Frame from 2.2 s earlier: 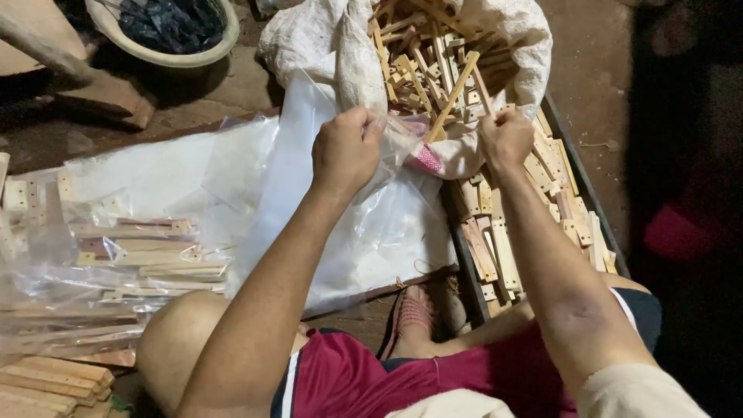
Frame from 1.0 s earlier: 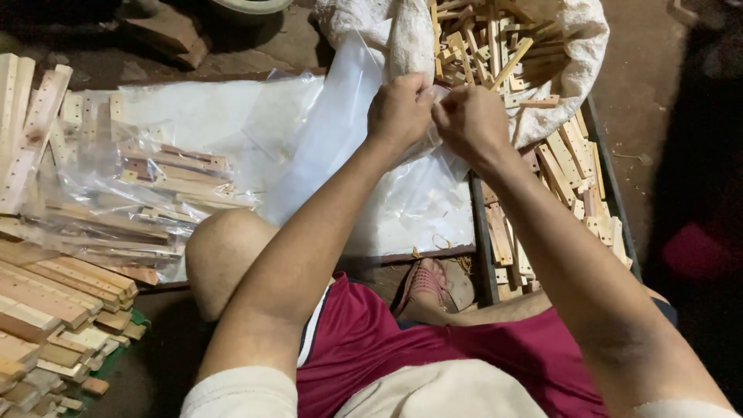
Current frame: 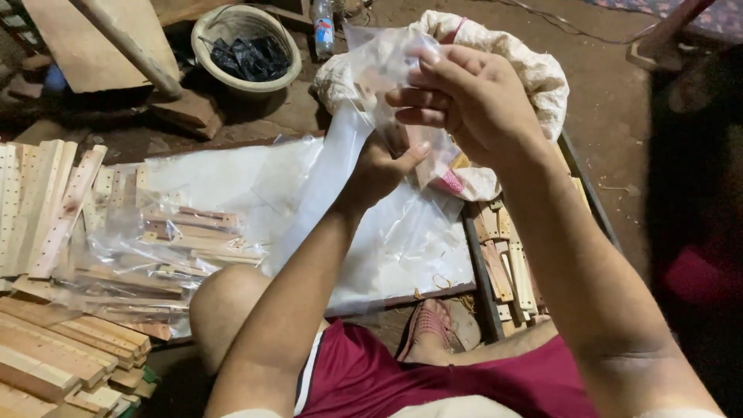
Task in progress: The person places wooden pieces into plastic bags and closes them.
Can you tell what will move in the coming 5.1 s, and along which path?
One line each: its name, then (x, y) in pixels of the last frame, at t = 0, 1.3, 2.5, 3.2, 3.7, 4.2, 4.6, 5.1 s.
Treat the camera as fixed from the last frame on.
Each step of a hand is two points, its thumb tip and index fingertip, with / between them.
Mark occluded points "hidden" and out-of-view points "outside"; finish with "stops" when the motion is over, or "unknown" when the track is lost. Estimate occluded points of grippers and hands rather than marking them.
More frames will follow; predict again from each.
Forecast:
clear plastic bag of wooden pieces: (398, 99) (385, 139) (368, 150) (282, 152) (166, 226) (176, 229) stops
thin wooden stick: hidden (375, 135) (361, 162) (284, 169) (176, 222) hidden hidden hidden
clear plastic bag: hidden hidden hidden hidden hidden (278, 200) (275, 198) (265, 187)
left hand: (422, 148)/(404, 159) (361, 91)/(361, 68) (355, 92)/(370, 97) (290, 199)/(283, 185) (192, 226)/(189, 238) (198, 227)/(217, 237) (215, 195)/(225, 196) (231, 204)/(236, 205)
right hand: (429, 56)/(421, 69) (409, 202)/(402, 184) (380, 200)/(374, 179) (293, 232)/(301, 225) (196, 239)/(213, 224) (208, 215)/(222, 204) (280, 211)/(280, 205) (282, 186)/(290, 192)

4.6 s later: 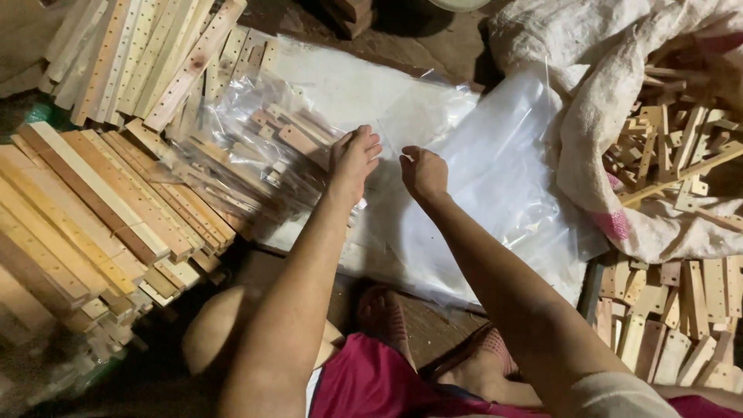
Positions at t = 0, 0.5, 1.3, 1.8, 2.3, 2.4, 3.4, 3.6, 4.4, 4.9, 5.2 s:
clear plastic bag: (409, 145) (409, 132) (575, 167) (576, 203) (582, 214) (601, 226) (617, 235) (616, 243) (656, 274) (665, 281) (671, 285)
reddish wooden slat with holes: hidden hidden hidden hidden hidden hidden hidden hidden (643, 282) outside outside
left hand: (364, 123)/(365, 124) (366, 134)/(366, 135) (564, 151)/(572, 127) (597, 102)/(615, 77) (592, 170)/(590, 142) (599, 191)/(608, 155) (605, 215)/(599, 220) (615, 219)/(587, 208) (665, 234)/(652, 240) (678, 244)/(664, 249) (685, 250)/(680, 253)
right hand: (404, 160)/(404, 152) (421, 136)/(424, 144) (520, 236)/(527, 220) (550, 270)/(543, 261) (623, 222)/(630, 202) (664, 211)/(675, 179) (619, 219)/(627, 221) (624, 228)/(620, 226) (630, 292)/(638, 300) outside outside

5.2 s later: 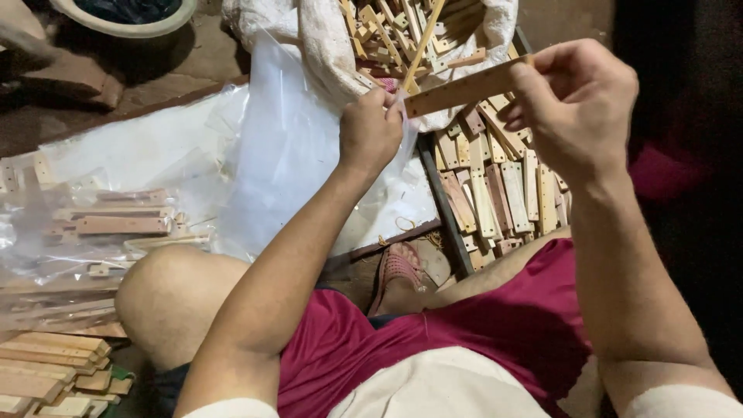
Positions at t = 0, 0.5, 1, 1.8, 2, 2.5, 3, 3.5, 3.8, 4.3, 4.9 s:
clear plastic bag: (401, 139) (381, 133) (382, 128) (393, 129) (392, 136) (377, 140) (369, 137) (363, 139) (367, 143) (357, 139) (353, 127)
reddish wooden slat with holes: (467, 88) (413, 91) (384, 112) (384, 157) (375, 159) (366, 175) (349, 174) (339, 175) (351, 173) (340, 172) hidden
pale wooden slat with holes: hidden hidden hidden hidden hidden (459, 149) (455, 148) (454, 94) (400, 104) (388, 96) (397, 58)
left hand: (393, 109)/(394, 113) (367, 95)/(368, 103) (365, 92)/(363, 95) (358, 93)/(362, 90) (373, 91)/(371, 94) (362, 101)/(364, 100) (357, 96)/(359, 96) (347, 99)/(350, 105) (348, 100)/(348, 102) (337, 95)/(338, 104) (347, 81)/(348, 87)
right hand: (524, 64)/(532, 69) (444, 63)/(451, 71) (382, 120)/(395, 132) (416, 92)/(433, 111) (457, 116)/(456, 121) (446, 171)/(459, 170) (439, 170)/(457, 166) (505, 101)/(498, 108) (450, 72)/(451, 88) (420, 65)/(430, 82) (395, 34)/(398, 49)

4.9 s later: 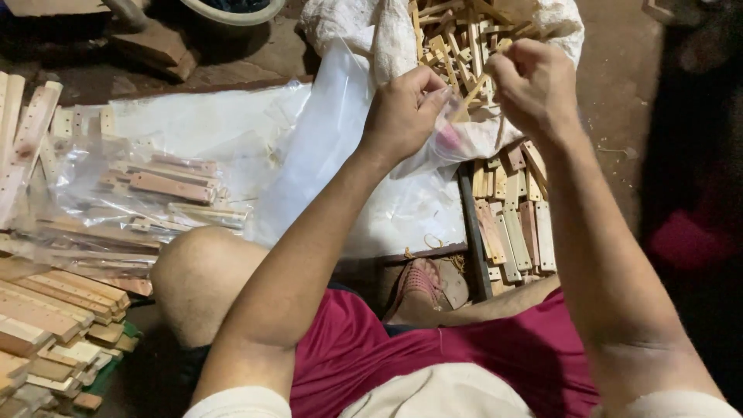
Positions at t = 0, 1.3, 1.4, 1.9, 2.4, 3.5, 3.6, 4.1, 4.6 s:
clear plastic bag: (437, 137) (425, 134) (427, 127) (434, 109) (492, 17) (485, 41) (470, 66) (373, 79) (408, 130)
reddish wooden slat with holes: hidden hidden (384, 170) (392, 146) (422, 70) (441, 98) (422, 128) (364, 129) (377, 184)
pale wooden slat with holes: (488, 84) (429, 139) (416, 148) (416, 155) (457, 70) (470, 109) (454, 141) (392, 129) (403, 184)
left hand: (443, 94)/(443, 100) (441, 76)/(438, 85) (436, 77)/(436, 83) (422, 63)/(435, 37) (432, 122)/(419, 113) (437, 135)/(451, 100) (431, 153)/(437, 123) (376, 118)/(375, 111) (383, 123)/(396, 142)
right hand: (496, 61)/(495, 76) (379, 181)/(396, 113) (381, 169)/(388, 149) (430, 115)/(417, 127) (492, 13)/(470, 10) outside (501, 6)/(478, 35) (396, 137)/(394, 130) (410, 108)/(401, 111)

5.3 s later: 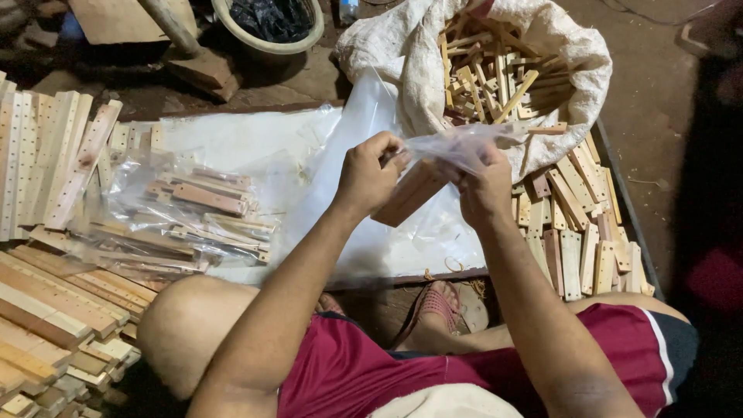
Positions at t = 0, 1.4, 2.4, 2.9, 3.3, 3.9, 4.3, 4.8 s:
clear plastic bag: (435, 168) (425, 189) (391, 160) (396, 164) (403, 157) (424, 175) stops
long yellowish wooden stick: (513, 102) (513, 102) (513, 102) (508, 77) (489, 37) hidden (381, 139) (393, 78)
left hand: (409, 158)/(404, 155) (412, 167)/(404, 158) (378, 128)/(380, 130) (384, 130)/(384, 134) (386, 124)/(383, 131) (413, 144)/(414, 146) (414, 149)/(416, 150) (403, 147)/(406, 148)
right hand: (454, 139)/(457, 148) (443, 183)/(442, 189) (477, 149)/(479, 157) (495, 140)/(487, 146) (572, 134)/(570, 121) (452, 141)/(461, 134) (425, 170)/(431, 159) (491, 142)/(498, 138)

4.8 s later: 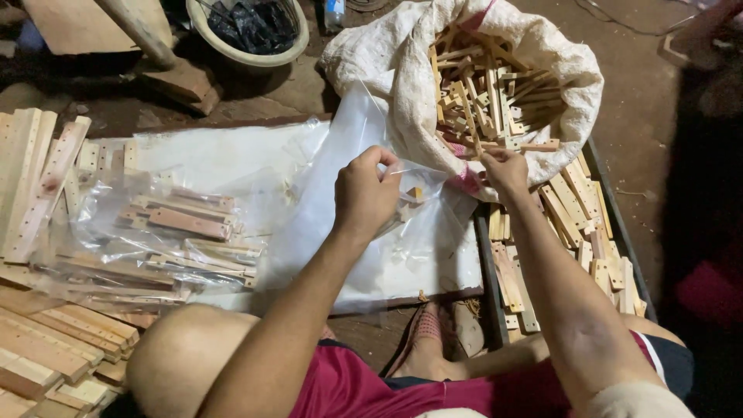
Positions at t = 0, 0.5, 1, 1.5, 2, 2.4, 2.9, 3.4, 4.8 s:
clear plastic bag: (413, 197) (410, 185) (412, 185) (414, 187) (408, 187) (416, 187) (422, 185) (424, 188) (421, 182)
notched wooden strip with holes: hidden (483, 121) (494, 126) (538, 127) (511, 183) (451, 185) (431, 186) (427, 188) (423, 177)
left hand: (393, 172)/(397, 173) (393, 163)/(395, 163) (396, 161)/(397, 163) (397, 162)/(394, 165) (395, 159)/(393, 162) (407, 159)/(407, 160) (416, 164)/(418, 165) (416, 167)/(420, 164) (403, 153)/(405, 154)
right hand: (480, 156)/(486, 151) (483, 140)/(488, 141) (518, 163)/(514, 172) (620, 161)/(610, 162) (596, 198)/(590, 194) (485, 175)/(494, 193) (429, 198)/(449, 207) (423, 202)/(441, 214) (410, 202)/(443, 139)

